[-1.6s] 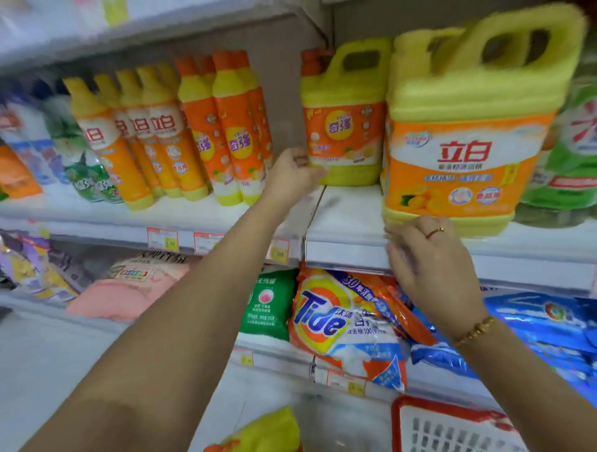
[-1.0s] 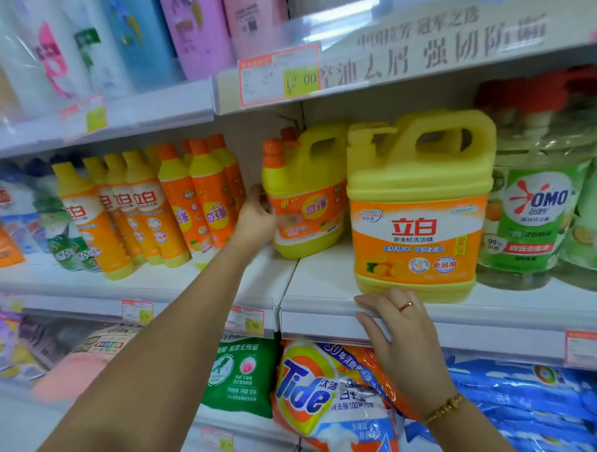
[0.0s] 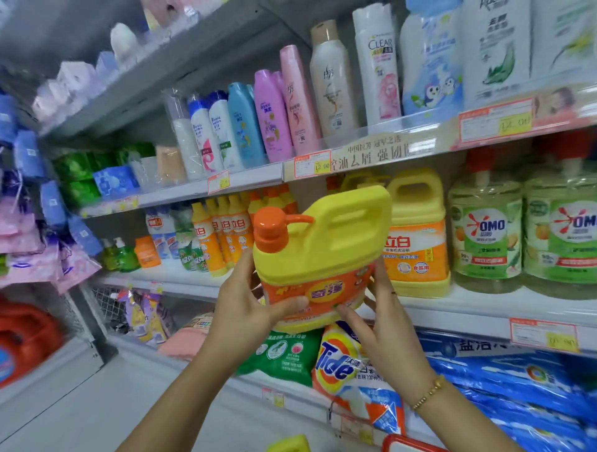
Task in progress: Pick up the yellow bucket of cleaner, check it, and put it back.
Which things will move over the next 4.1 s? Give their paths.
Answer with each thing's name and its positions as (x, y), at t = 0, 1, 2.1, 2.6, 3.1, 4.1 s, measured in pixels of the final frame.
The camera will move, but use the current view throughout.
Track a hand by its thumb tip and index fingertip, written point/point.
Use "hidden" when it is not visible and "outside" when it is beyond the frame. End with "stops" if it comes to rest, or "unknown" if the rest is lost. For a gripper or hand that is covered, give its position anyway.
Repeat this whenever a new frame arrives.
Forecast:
yellow Keon detergent jug with orange pump: (322, 261) (273, 262) (299, 266) (275, 345) (242, 418) outside
left hand: (312, 304)/(285, 252) (248, 252)/(281, 238) (277, 277)/(274, 256) (231, 296)/(255, 305) (222, 417)/(211, 365) outside
right hand: (335, 304)/(369, 246) (297, 335)/(318, 263) (334, 344)/(320, 294) (317, 316)/(305, 347) (277, 408)/(275, 428) outside

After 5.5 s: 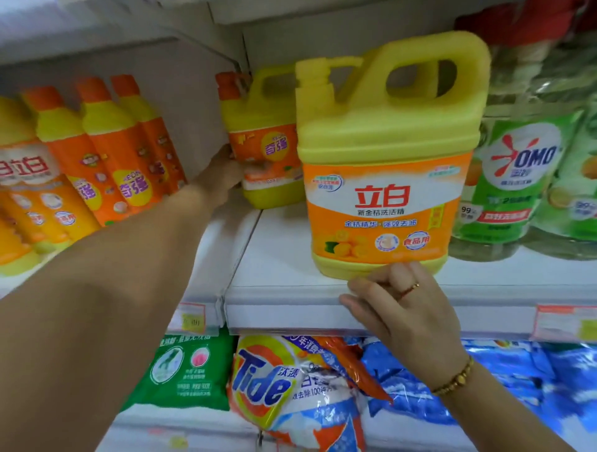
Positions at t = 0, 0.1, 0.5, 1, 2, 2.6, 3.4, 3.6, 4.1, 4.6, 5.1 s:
yellow Keon detergent jug with orange pump: hidden (265, 144) (227, 175) hidden hidden hidden hidden hidden hidden outside (190, 189)
right hand: (346, 286)/(356, 279) (346, 288)/(356, 280) (330, 324)/(340, 281) (305, 370)/(365, 254) unknown

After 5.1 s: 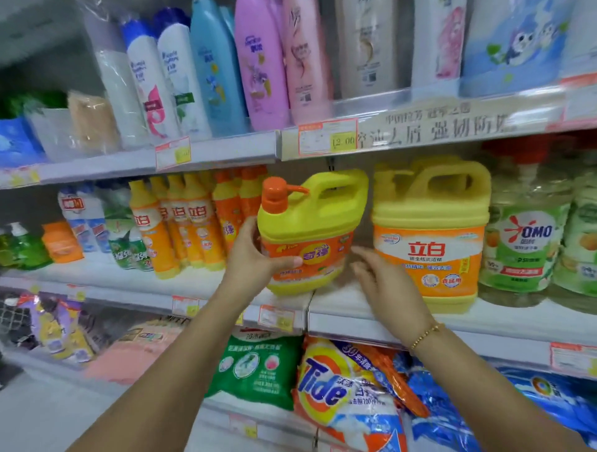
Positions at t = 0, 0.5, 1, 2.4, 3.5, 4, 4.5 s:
yellow Keon detergent jug with orange pump: (308, 235) (333, 220) (345, 204) (348, 186) stops
yellow Keon detergent jug with orange pump: hidden hidden hidden outside (261, 254) (297, 232) (311, 227)
left hand: (301, 262)/(276, 221) (326, 267)/(312, 238) (335, 242)/(329, 225) outside (291, 303)/(255, 268) (306, 269)/(287, 235) (319, 265)/(300, 231)
right hand: (354, 263)/(348, 245) (359, 315)/(352, 298) (358, 308)/(354, 300) outside (270, 292)/(298, 226) (314, 254)/(332, 207) (357, 323)/(352, 314)

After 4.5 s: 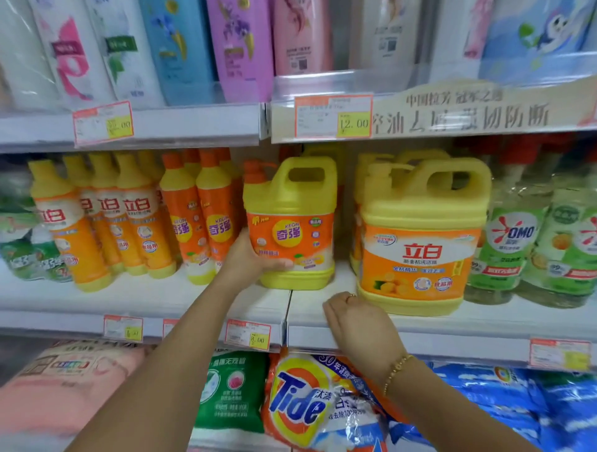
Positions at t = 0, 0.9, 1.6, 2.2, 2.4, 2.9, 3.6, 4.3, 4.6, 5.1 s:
yellow Keon detergent jug with orange pump: (291, 226) (307, 205) (302, 221) (302, 221) (302, 221) (302, 221) (302, 221) hidden hidden hidden
yellow Keon detergent jug with orange pump: outside outside outside outside outside (288, 237) (307, 218) (299, 223) (298, 232) (298, 232)
left hand: (298, 269)/(272, 229) (309, 238)/(296, 222) (220, 442)/outside outside outside (275, 282)/(245, 230) (300, 247)/(288, 223) (256, 327)/(256, 345) outside outside
right hand: (340, 331)/(336, 323) (319, 301)/(333, 312) outside outside outside/(215, 445) (330, 243)/(357, 196) (309, 284)/(327, 251) (309, 296)/(315, 278) outside outside

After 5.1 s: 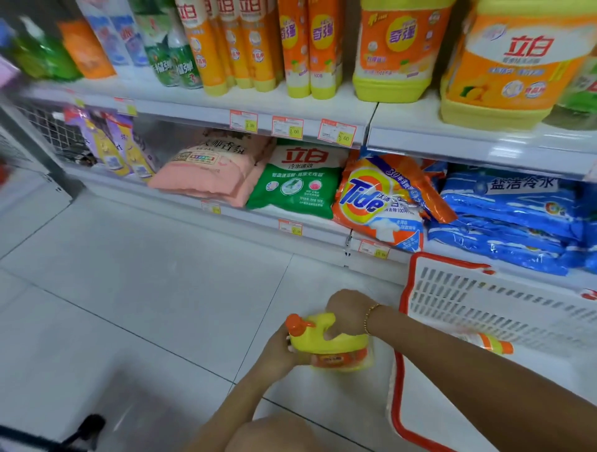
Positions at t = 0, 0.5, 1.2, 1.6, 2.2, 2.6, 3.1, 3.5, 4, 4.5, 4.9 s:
yellow Keon detergent jug with orange pump: (331, 343) (339, 132) (393, 43) (396, 40) (408, 37) stops
large yellow Liby detergent jug with yellow pump: (518, 56) (518, 56) (518, 56) (518, 56) (516, 52) (585, 42) (559, 59) outside outside outside (427, 51)
left hand: (319, 365)/(310, 329) (348, 170)/(319, 131) (386, 55)/(376, 28) (384, 55)/(377, 33) (515, 91)/(477, 44) (550, 98)/(536, 31) outside/(548, 51) unknown
right hand: (324, 339)/(343, 327) (366, 79)/(384, 60) (412, 87)/(424, 44) (435, 90)/(438, 53) outside outside outside outside outside (487, 121)/outside outside/(466, 105)

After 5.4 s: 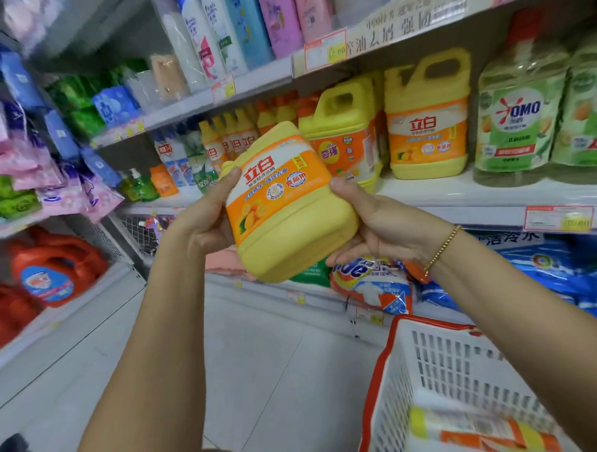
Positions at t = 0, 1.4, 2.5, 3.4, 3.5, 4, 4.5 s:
large yellow Liby detergent jug with yellow pump: (287, 203) (334, 392) hidden hidden hidden hidden hidden
large yellow Liby detergent jug with yellow pump: (426, 116) (426, 116) (425, 123) (440, 164) (435, 174) (332, 156) (320, 126)
left hand: (246, 168)/(268, 185) (321, 418)/(317, 367) (437, 119)/(403, 117) (427, 191)/(414, 138) (424, 203)/(410, 146) (336, 157)/(320, 150) (284, 101)/(307, 116)
right hand: (331, 185)/(312, 203) (353, 372)/(340, 357) (482, 194)/(498, 200) (448, 184)/(464, 151) (440, 192)/(460, 160) (364, 236)/(371, 141) (344, 178)/(378, 96)

